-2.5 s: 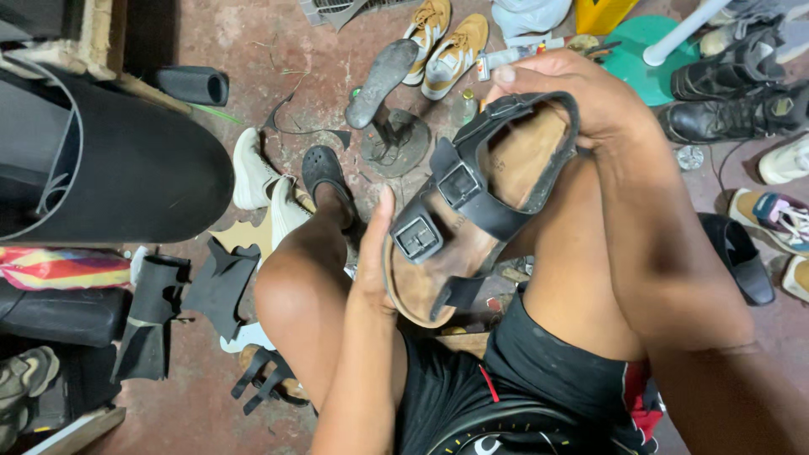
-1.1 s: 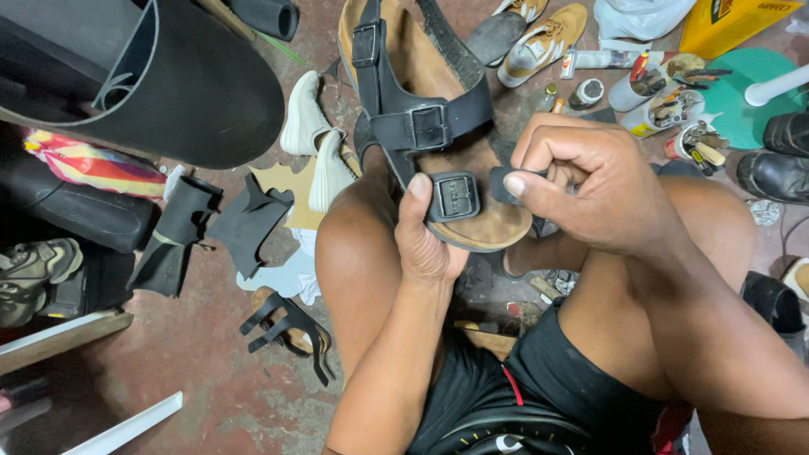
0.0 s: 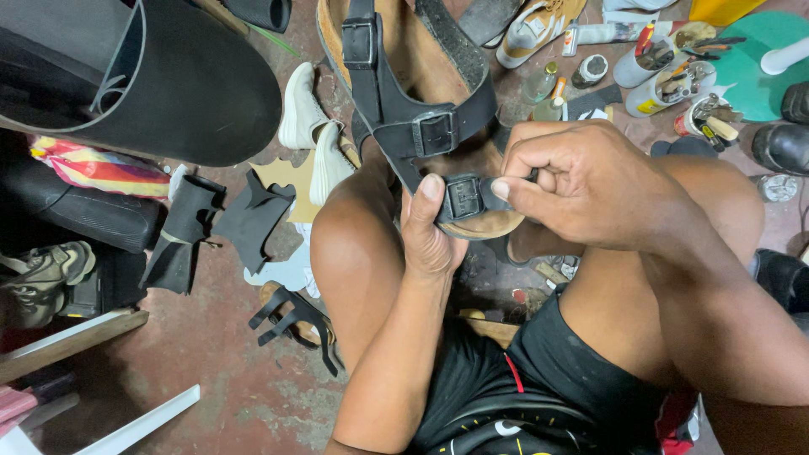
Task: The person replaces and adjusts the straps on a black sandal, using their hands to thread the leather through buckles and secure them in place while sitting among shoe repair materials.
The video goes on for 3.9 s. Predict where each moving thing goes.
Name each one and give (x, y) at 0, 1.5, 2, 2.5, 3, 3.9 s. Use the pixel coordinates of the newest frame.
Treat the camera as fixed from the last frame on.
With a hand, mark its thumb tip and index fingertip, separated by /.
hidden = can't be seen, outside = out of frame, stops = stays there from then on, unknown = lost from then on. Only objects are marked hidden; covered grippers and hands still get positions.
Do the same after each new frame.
black buckled sandal with tan footbed: (420, 120) (422, 122) (400, 114) (394, 140) (415, 242) (404, 299)
left hand: (432, 184)/(437, 139) (394, 182)/(437, 130) (391, 177)/(427, 141) (394, 187)/(422, 136) (420, 367)/(399, 330) (406, 300)/(380, 258)
right hand: (500, 192)/(519, 198) (538, 167)/(537, 158) (461, 229)/(474, 199) (501, 130)/(487, 88) (440, 165)/(419, 142) (392, 208)/(392, 182)

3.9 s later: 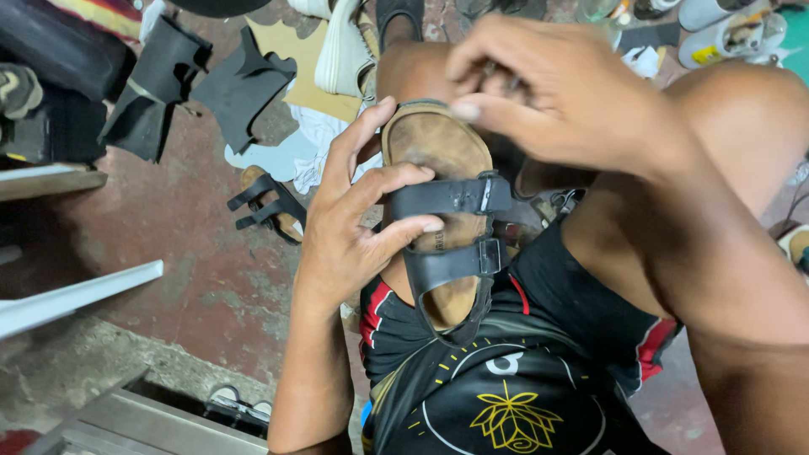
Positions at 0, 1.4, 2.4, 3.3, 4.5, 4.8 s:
black buckled sandal with tan footbed: (440, 227) (442, 233) (448, 239) (450, 242) (445, 232) (444, 234)
left hand: (439, 229)/(422, 173) (447, 231)/(436, 173) (469, 238)/(465, 193) (452, 231)/(441, 181) (450, 228)/(433, 184) (445, 228)/(433, 185)
right hand: (455, 109)/(462, 74) (482, 233)/(479, 180) (497, 211)/(486, 186) (506, 205)/(497, 176) (481, 210)/(478, 191) (484, 208)/(487, 195)

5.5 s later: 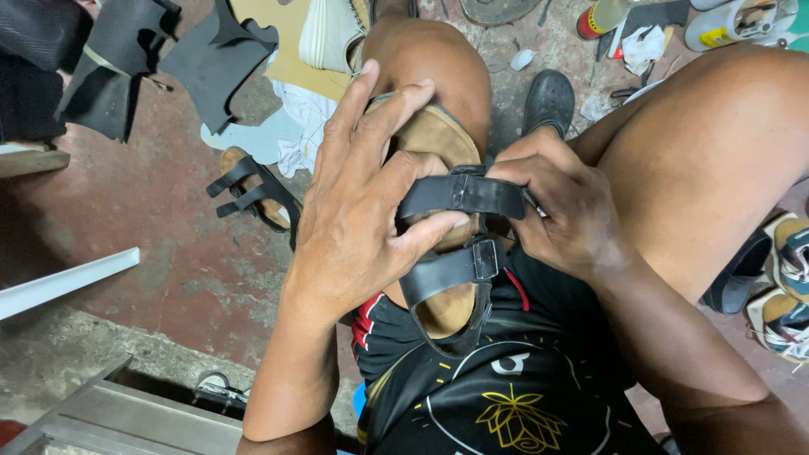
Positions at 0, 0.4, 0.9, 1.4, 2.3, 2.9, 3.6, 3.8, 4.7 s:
black buckled sandal with tan footbed: (445, 227) (442, 231) (436, 231) (436, 230) (420, 233) (421, 234) (433, 232) stops
left hand: (456, 227)/(437, 177) (461, 229)/(436, 178) (468, 233)/(422, 186) (414, 199)/(414, 197) (381, 210)/(406, 201) (391, 205)/(409, 201) (436, 213)/(416, 176) (441, 211)/(415, 168) (410, 220)/(404, 170)
right hand: (493, 193)/(491, 174) (501, 202)/(493, 186) (468, 209)/(466, 185) (453, 202)/(451, 186) (437, 201)/(450, 181) (439, 200)/(454, 182) (477, 205)/(462, 187) (463, 193)/(469, 185) (456, 221)/(453, 159)

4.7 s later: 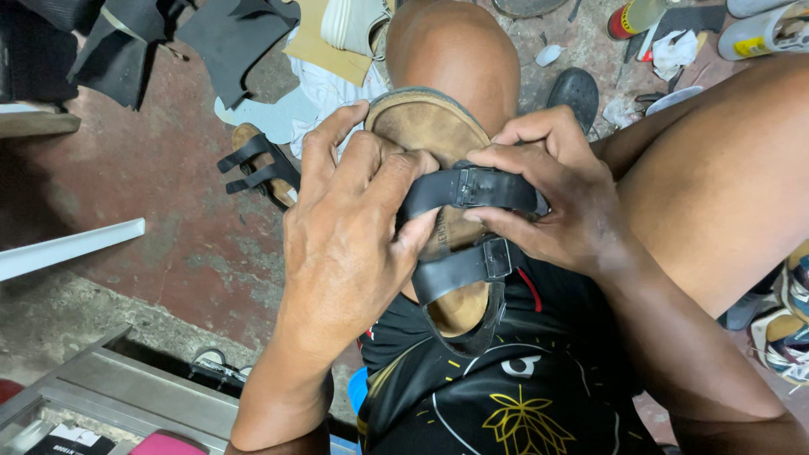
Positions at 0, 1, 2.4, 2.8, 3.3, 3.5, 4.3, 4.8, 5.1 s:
black buckled sandal with tan footbed: (449, 225) (451, 225) (466, 230) (471, 233) (467, 237) (457, 239) (436, 237) stops
left hand: (428, 216)/(427, 163) (433, 222)/(419, 160) (477, 216)/(479, 168) (485, 222)/(470, 171) (450, 203)/(441, 173) (434, 188)/(442, 176) (398, 202)/(407, 176) (406, 206)/(403, 197) (415, 213)/(409, 208)
right hand: (473, 220)/(477, 155) (484, 220)/(482, 154) (511, 186)/(512, 185) (523, 181)/(513, 181) (487, 207)/(462, 190) (471, 204)/(464, 181) (448, 204)/(454, 196) stops

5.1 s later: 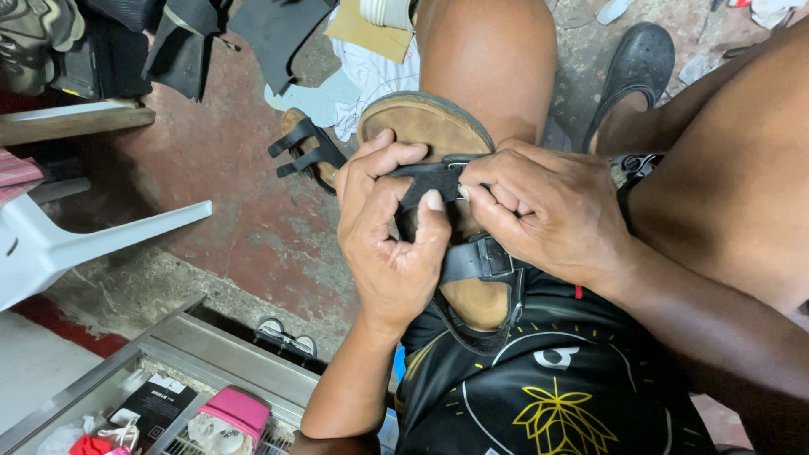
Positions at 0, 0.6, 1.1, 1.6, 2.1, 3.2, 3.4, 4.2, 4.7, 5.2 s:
black buckled sandal with tan footbed: (458, 224) (463, 223) (466, 222) (453, 223) (437, 212) (685, 25) (699, 11) outside outside outside
left hand: (434, 198)/(427, 193) (444, 204)/(437, 196) (462, 197)/(451, 179) (471, 208)/(441, 159) (413, 187)/(329, 119) unknown
right hand: (467, 190)/(472, 181) (473, 190)/(479, 180) (498, 184)/(485, 165) (488, 193)/(494, 176) (488, 184)/(485, 170) outside outside outside outside outside

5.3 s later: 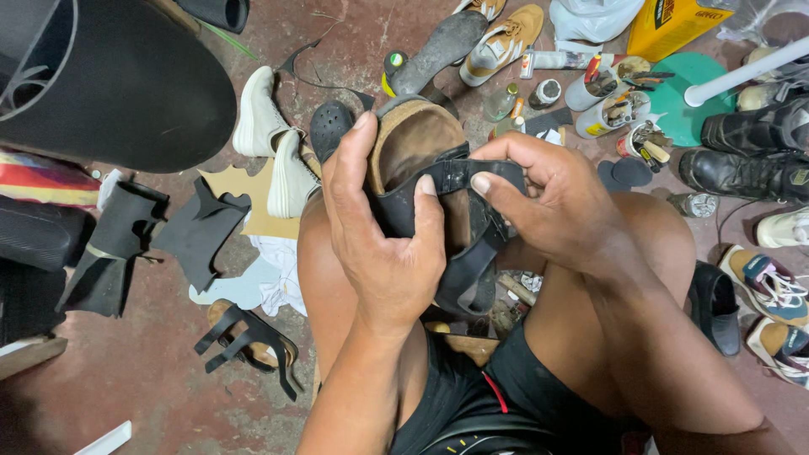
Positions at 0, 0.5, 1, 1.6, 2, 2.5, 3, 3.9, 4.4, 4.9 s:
black buckled sandal with tan footbed: (446, 209) (434, 209) (432, 198) (435, 206) (436, 208) (431, 211) (432, 223) (442, 224) (434, 223) (426, 237)
left hand: (424, 184)/(366, 137) (407, 182)/(344, 133) (407, 180)/(359, 138) (403, 180)/(358, 135) (401, 181)/(355, 128) (393, 176)/(343, 122) (398, 174)/(341, 124) (411, 227)/(383, 208) (413, 234)/(390, 212) (405, 235)/(386, 175)
right hand: (478, 186)/(469, 172) (478, 185)/(466, 170) (468, 188)/(450, 171) (463, 187)/(451, 174) (464, 182)/(464, 172) (470, 178)/(483, 130) (465, 224)/(443, 170) (489, 210)/(465, 188) (486, 227)/(472, 185) (524, 207)/(503, 186)

